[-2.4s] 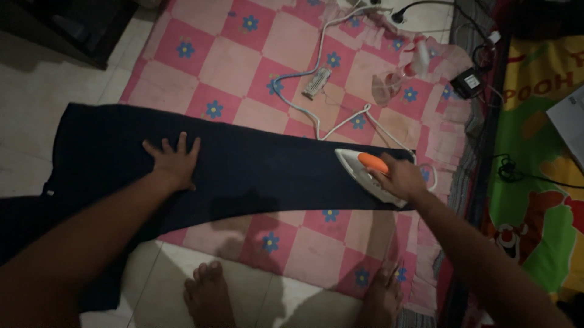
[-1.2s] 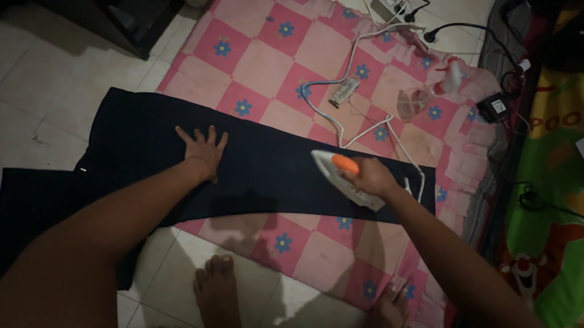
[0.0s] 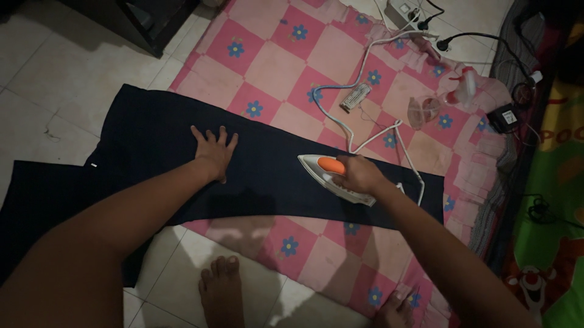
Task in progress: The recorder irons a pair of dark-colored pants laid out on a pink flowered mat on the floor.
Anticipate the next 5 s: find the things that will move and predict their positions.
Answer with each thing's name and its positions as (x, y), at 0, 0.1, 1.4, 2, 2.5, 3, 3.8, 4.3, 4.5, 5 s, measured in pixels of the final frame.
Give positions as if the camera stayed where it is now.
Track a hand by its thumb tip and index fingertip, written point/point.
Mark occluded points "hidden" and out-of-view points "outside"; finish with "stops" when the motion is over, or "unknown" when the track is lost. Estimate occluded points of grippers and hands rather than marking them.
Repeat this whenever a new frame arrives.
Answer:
white iron with orange handle: (335, 177) (336, 178) (323, 169) (298, 164) (291, 149) (300, 98) (293, 73) (290, 148) (285, 155) (265, 146)
left hand: (223, 186)/(236, 136) (222, 185)/(236, 135) (222, 185)/(236, 135) (225, 184)/(230, 130) (214, 175)/(215, 124) (207, 170)/(213, 121) (207, 172)/(213, 123) (205, 172)/(211, 123) (205, 171)/(210, 122) (207, 171)/(197, 117)
right hand: (336, 179)/(337, 166) (337, 181)/(336, 166) (311, 157)/(322, 159) (287, 158)/(298, 151) (281, 135)/(285, 135) (334, 73)/(318, 99) (342, 59)/(318, 54) (278, 129)/(292, 130) (272, 142)/(289, 143) (250, 143)/(261, 134)

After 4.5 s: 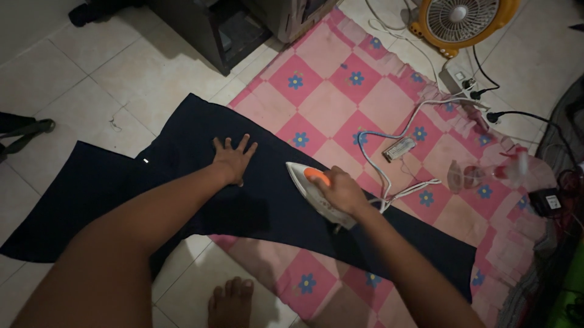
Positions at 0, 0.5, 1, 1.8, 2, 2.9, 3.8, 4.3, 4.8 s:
white iron with orange handle: (319, 192) (303, 179) (313, 196) (331, 204) (332, 194) (332, 209) (360, 224) (351, 226) (332, 234)
left hand: (239, 188)/(255, 144) (241, 188)/(246, 137) (240, 186)/(245, 135) (374, 200)/(383, 180) (368, 202)/(369, 191) (243, 174)/(252, 144) (238, 174)/(250, 138) (236, 192)/(256, 143) (235, 194)/(255, 143)
right hand: (312, 177)/(325, 181) (291, 173)/(301, 166) (308, 192)/(315, 178) (325, 203)/(332, 191) (323, 198)/(332, 187) (327, 216)/(334, 202) (355, 226)/(364, 209) (347, 232)/(352, 218) (332, 241)/(333, 222)

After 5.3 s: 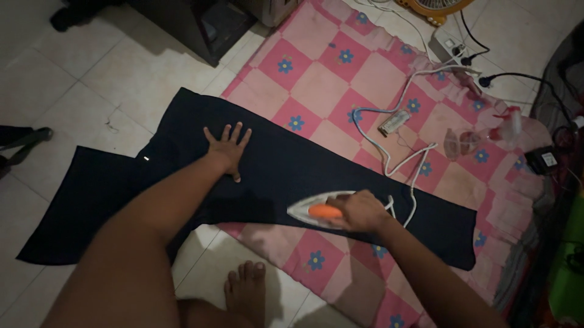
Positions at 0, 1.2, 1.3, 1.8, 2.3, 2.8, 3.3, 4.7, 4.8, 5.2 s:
white iron with orange handle: (329, 211) (316, 172) (310, 181) (301, 168) (297, 165) (285, 154) (267, 147) (282, 150) (286, 149) (294, 197)
left hand: (236, 183)/(249, 130) (236, 186)/(241, 127) (236, 186)/(240, 127) (235, 183)/(241, 126) (229, 175)/(228, 121) (229, 173)/(226, 118) (222, 168)/(213, 119) (206, 128)/(215, 116) (224, 146)/(236, 130) (230, 159)/(240, 134)
right hand: (327, 216)/(327, 199) (309, 172)/(316, 159) (308, 182)/(309, 167) (297, 169)/(302, 155) (290, 162)/(298, 150) (276, 154)/(286, 142) (257, 145)/(268, 132) (273, 141)/(286, 135) (276, 143)/(289, 136) (289, 201)/(290, 184)

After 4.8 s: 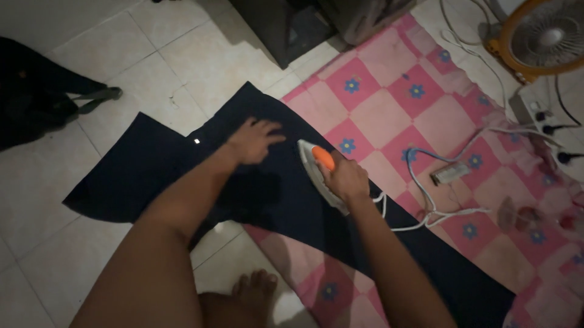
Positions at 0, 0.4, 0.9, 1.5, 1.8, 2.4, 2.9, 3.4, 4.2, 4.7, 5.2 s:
white iron with orange handle: (324, 173) (316, 224) (324, 222) (382, 257) (405, 281) (465, 317) (480, 318) (487, 326) (486, 324) (457, 301) (401, 272)
left hand: (263, 148)/(280, 136) (264, 162)/(282, 141) (262, 156)/(280, 141) (266, 158)/(280, 141) (266, 159)/(280, 141) (269, 158)/(282, 142) (268, 159)/(282, 142) (268, 160)/(282, 142) (269, 161)/(282, 143) (267, 158)/(280, 143) (267, 163)/(286, 144)
right hand: (317, 164)/(331, 160) (311, 227)/(316, 209) (320, 220)/(330, 208) (380, 252)/(393, 250) (406, 275)/(418, 277) (469, 313)/(484, 311) (483, 322)/(503, 316) outside/(494, 327) (485, 327)/(497, 322) (459, 310)/(470, 299) (399, 281)/(409, 268)

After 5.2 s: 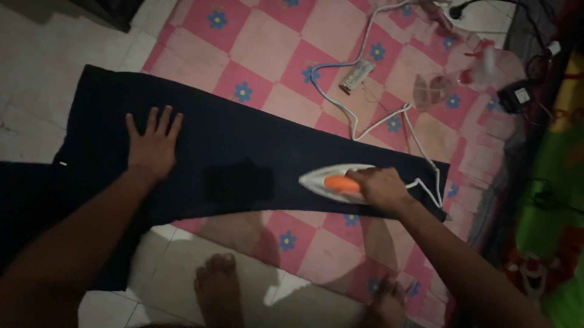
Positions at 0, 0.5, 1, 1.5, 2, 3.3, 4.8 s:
white iron with orange handle: (341, 184) (342, 169) (329, 172) (317, 172) (301, 165) (299, 172) (376, 183)
left hand: (169, 146)/(178, 114) (171, 147)/(179, 116) (168, 150)/(178, 116) (170, 149)/(175, 114) (170, 150)/(175, 115) (174, 149)/(178, 112) (291, 162)/(302, 135)
right hand: (341, 193)/(348, 176) (340, 174)/(351, 162) (329, 174)/(339, 160) (316, 175)/(323, 160) (294, 168)/(307, 155) (293, 174)/(306, 158) (464, 202)/(469, 209)

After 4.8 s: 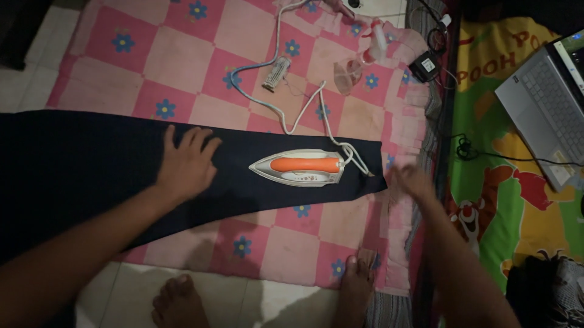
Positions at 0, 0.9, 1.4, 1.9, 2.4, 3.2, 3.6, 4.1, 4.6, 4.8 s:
white iron with orange handle: (299, 168) (299, 168) (287, 161) (327, 164) (341, 163) (339, 150) (245, 177) (247, 169) (288, 171) (308, 166)
left hand: (210, 168)/(214, 139) (184, 178)/(190, 154) (160, 187)/(163, 159) (164, 189)/(163, 161) (265, 215)/(287, 188) (138, 184)/(135, 153) (99, 191)/(90, 147) (86, 191)/(83, 148) (80, 177)/(78, 144) (78, 171)/(75, 139)
right hand: (392, 164)/(399, 169) (390, 187)/(393, 186) (296, 167)/(299, 153) (339, 169)/(337, 156) (348, 166)/(357, 157) (333, 147)/(349, 139) (247, 187)/(259, 170) (244, 175)/(260, 160) (288, 179)/(297, 162) (307, 175)/(319, 162)

